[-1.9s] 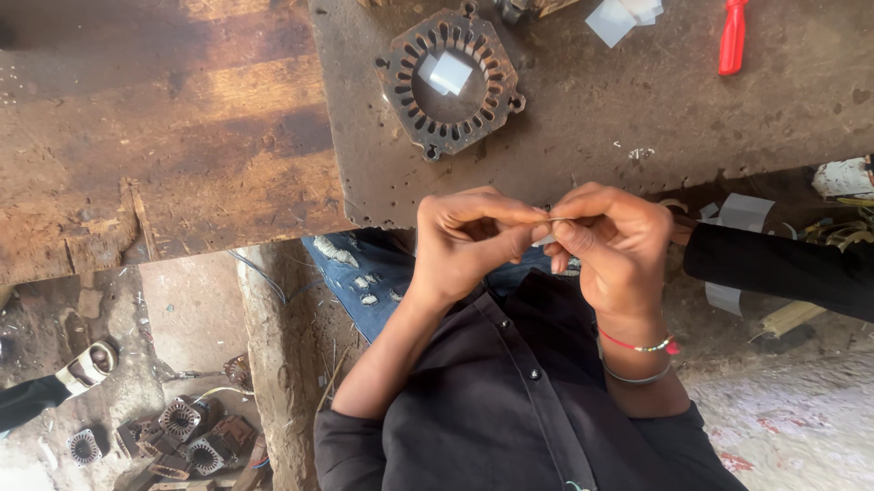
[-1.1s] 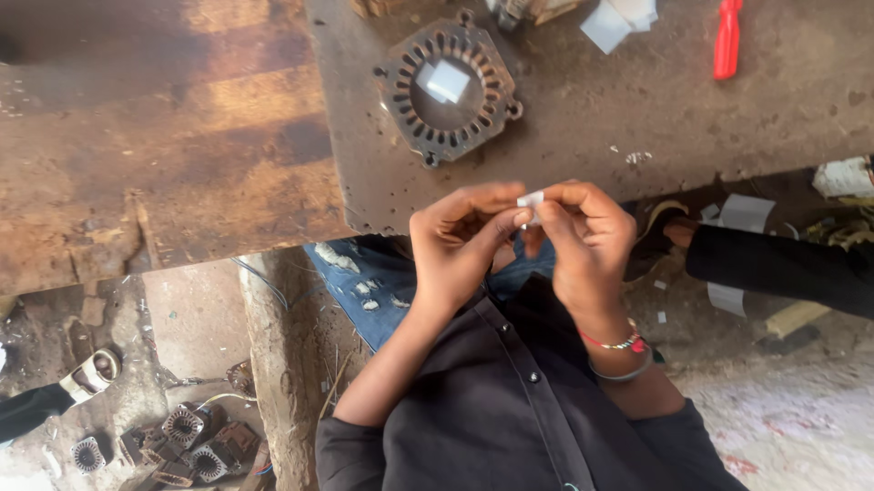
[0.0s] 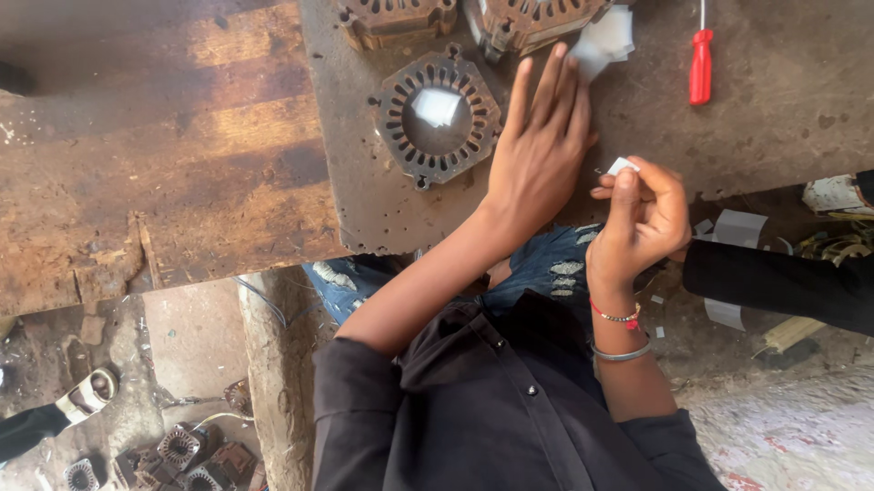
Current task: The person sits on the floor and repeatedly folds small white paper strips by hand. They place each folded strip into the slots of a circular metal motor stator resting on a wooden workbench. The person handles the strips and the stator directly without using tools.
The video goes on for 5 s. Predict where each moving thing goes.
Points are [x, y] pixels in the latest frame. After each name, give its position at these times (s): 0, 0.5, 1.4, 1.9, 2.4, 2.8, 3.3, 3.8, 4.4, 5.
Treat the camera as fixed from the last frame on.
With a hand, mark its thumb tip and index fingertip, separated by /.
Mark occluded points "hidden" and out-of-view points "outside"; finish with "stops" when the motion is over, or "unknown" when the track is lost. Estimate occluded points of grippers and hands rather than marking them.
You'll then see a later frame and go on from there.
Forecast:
small folded white paper template: [621, 166] [589, 200] [545, 235] [540, 247] [541, 241] [529, 219] [623, 158] [627, 146] [596, 192] [539, 239]
white paper strip: [587, 60] [517, 212] [535, 240] [531, 251] [532, 250] [520, 224] [453, 96] [439, 103] stops
white paper strip: hidden hidden hidden hidden hidden hidden hidden [593, 54] [528, 229] [536, 248]
left hand: [589, 138]/[580, 77] [510, 252]/[527, 213] [516, 246]/[525, 226] [519, 260]/[519, 239] [520, 255]/[525, 237] [509, 229]/[509, 209] [437, 122]/[448, 94] [573, 131]/[591, 74] [511, 244]/[531, 226] [525, 250]/[530, 225]
right hand: [628, 171]/[633, 161] [597, 202]/[606, 197] [547, 239]/[548, 218] [550, 249]/[541, 243] [550, 236]/[544, 240] [542, 217]/[540, 206] [633, 162]/[646, 151] [637, 149]/[645, 138] [605, 194]/[617, 185] [547, 245]/[550, 229]

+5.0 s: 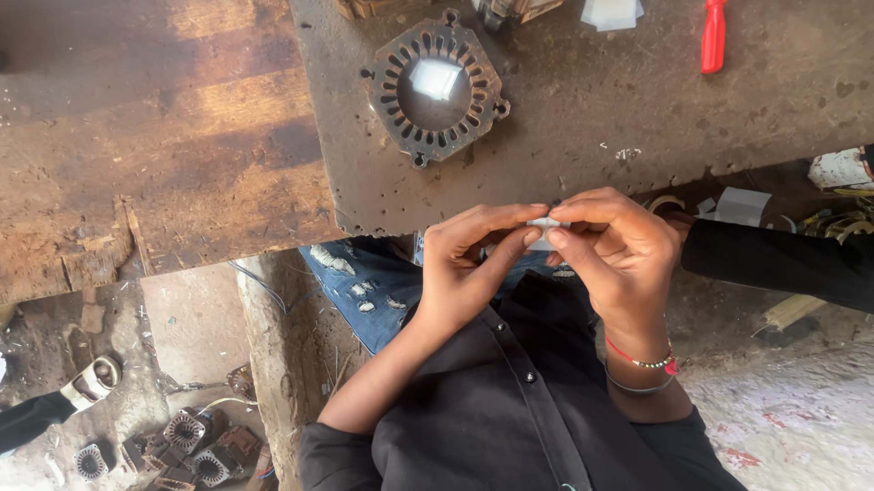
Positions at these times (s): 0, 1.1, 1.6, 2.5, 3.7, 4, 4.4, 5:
small folded white paper template: [546, 224] [544, 249] [548, 243] [599, 152] [663, 111] [559, 197] [554, 215] [550, 220]
white paper strip: [542, 233] [540, 253] [543, 245] [466, 100] [451, 79] stops
white paper strip: hidden hidden hidden hidden [553, 200] [550, 190] [551, 221] [545, 226]
left hand: [531, 236]/[537, 210] [530, 259]/[536, 235] [526, 249]/[524, 227] [439, 111]/[447, 106] [523, 233]/[548, 189] [535, 205]/[540, 173] [536, 223]/[541, 197] [528, 223]/[537, 200]
right hand: [554, 230]/[558, 213] [552, 238]/[560, 236] [571, 236]/[546, 233] [617, 135]/[614, 128] [671, 113]/[681, 103] [572, 208]/[579, 198] [563, 213]/[566, 200] [557, 214]/[560, 202]

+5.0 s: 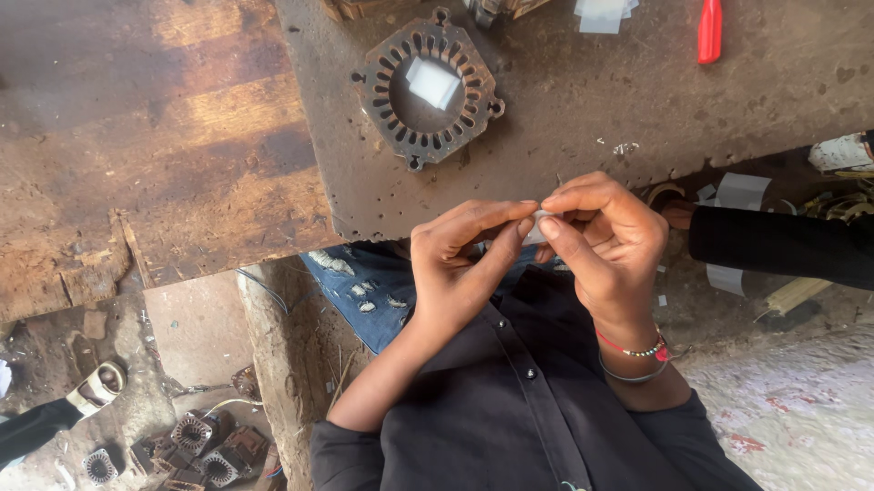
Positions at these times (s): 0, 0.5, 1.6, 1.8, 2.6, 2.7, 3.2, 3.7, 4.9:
small folded white paper template: [541, 222] [543, 231] [538, 200] [534, 202] [641, 122] [641, 123] [614, 143] [550, 214] [549, 234]
white paper strip: [535, 229] [538, 234] [533, 205] [526, 207] [439, 82] stops
white paper strip: [599, 20] [599, 20] [599, 20] [599, 20] [599, 20] [612, 18] [528, 186] [541, 221] [545, 237]
left hand: [519, 226]/[527, 203] [516, 234]/[526, 205] [526, 225]/[522, 196] [513, 215]/[510, 196] [524, 121]/[561, 76] [566, 109]/[605, 42] [512, 232]/[535, 197] [524, 229]/[528, 202] [525, 245]/[525, 224]
right hand: [547, 216]/[551, 204] [555, 223]/[558, 215] [542, 203]/[538, 199] [537, 201]/[537, 191] [653, 122]/[657, 115] [654, 125]/[659, 115] [623, 143]/[626, 139] [552, 215]/[555, 195] [566, 231]/[547, 230]

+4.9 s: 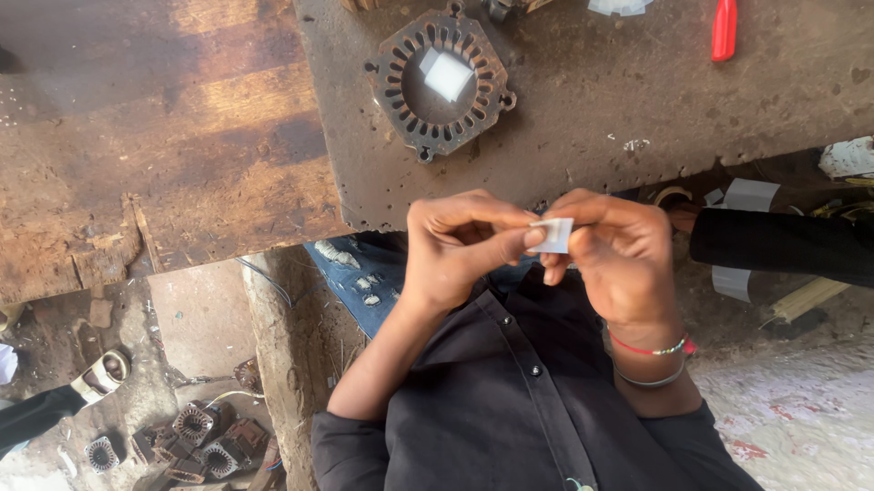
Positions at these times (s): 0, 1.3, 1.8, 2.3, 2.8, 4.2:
small folded white paper template: [554, 233] [635, 127] [666, 102] [665, 115] [563, 210] [557, 233]
white paper strip: [550, 236] [448, 69] [450, 80] stops
white paper strip: hidden hidden outside [575, 158] [556, 218] [554, 235]
left hand: [530, 243]/[530, 223] [412, 108]/[441, 83] [603, 76]/outside [551, 222]/[564, 169] [539, 218]/[544, 192] [532, 237]/[533, 216]
right hand: [572, 231]/[553, 229] [636, 132]/[640, 122] [668, 105]/[682, 88] [669, 116]/[678, 109] [566, 212]/[570, 190] [595, 224]/[562, 226]

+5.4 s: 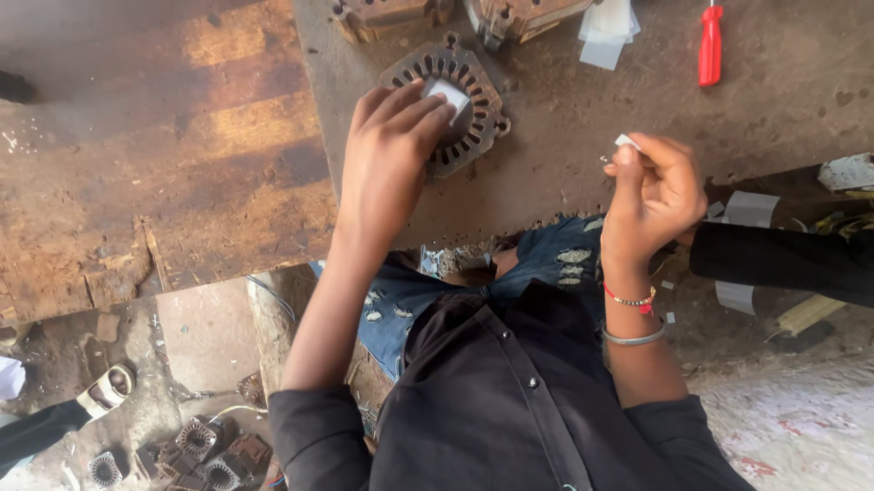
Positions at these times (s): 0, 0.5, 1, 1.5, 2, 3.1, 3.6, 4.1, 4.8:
small folded white paper template: [625, 142] [638, 152] [589, 217] [547, 219] [551, 219] [546, 250] [544, 244] [561, 181] [628, 144]
white paper strip: [601, 53] [601, 82] [533, 214] [538, 223] [544, 226] [539, 251] [537, 247] [513, 194] [450, 99]
left hand: [426, 130]/[444, 103] [571, 132]/[579, 96] [513, 244]/[525, 232] [527, 233]/[528, 207] [529, 234]/[532, 212] [526, 261]/[531, 236] [525, 252]/[523, 235] [485, 208]/[492, 189] [565, 130]/[587, 70]
right hand: [630, 145]/[635, 140] [635, 155]/[646, 149] [594, 223]/[596, 214] [550, 226]/[552, 205] [554, 222]/[555, 198] [556, 243]/[558, 239] [566, 240]/[549, 237] [568, 186]/[571, 188] [634, 147]/[637, 140]

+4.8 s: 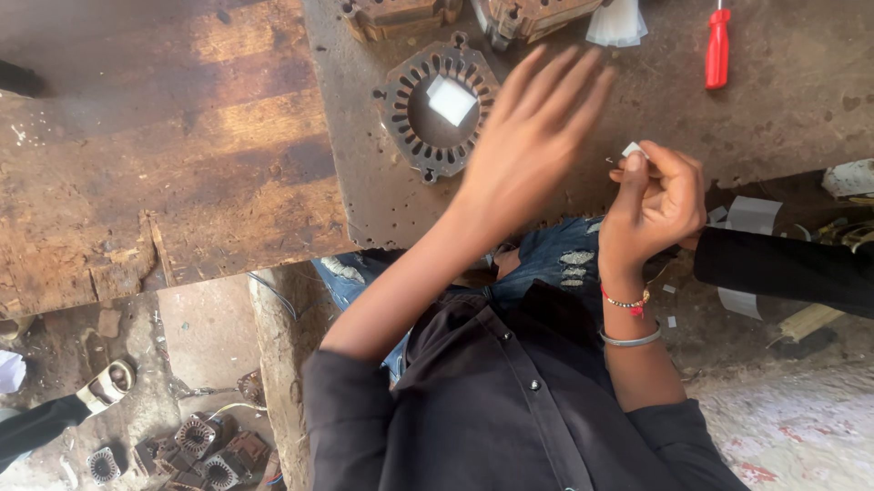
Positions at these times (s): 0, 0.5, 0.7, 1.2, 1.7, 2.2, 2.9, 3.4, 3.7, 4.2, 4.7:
small folded white paper template: [632, 150] [620, 159] [619, 159] [563, 231] [551, 243] [550, 252] [549, 242] [589, 186] [607, 161] [612, 163] [570, 214]
white paper strip: hidden [578, 110] [579, 104] [544, 226] [547, 246] [546, 254] [543, 247] [490, 147] [455, 100] [448, 103] [448, 103]
white paper strip: hidden hidden hidden hidden hidden hidden hidden hidden hidden [598, 85] [531, 226]
left hand: [569, 135]/[592, 74] [562, 171]/[567, 134] [580, 167]/[579, 104] [528, 240]/[535, 215] [533, 248]/[536, 227] [527, 252]/[536, 232] [528, 256]/[530, 241] [464, 163]/[479, 155] [428, 119]/[448, 103] [579, 150]/[582, 123] [519, 239]/[523, 215]
right hand: [638, 153]/[642, 146] [627, 159]/[632, 153] [625, 160]/[628, 154] [575, 234]/[586, 228] [564, 244]/[561, 228] [565, 244]/[564, 237] [561, 247]/[553, 244] [593, 194]/[597, 187] [614, 165]/[619, 158] [617, 167]/[622, 160] [590, 213]/[594, 206]

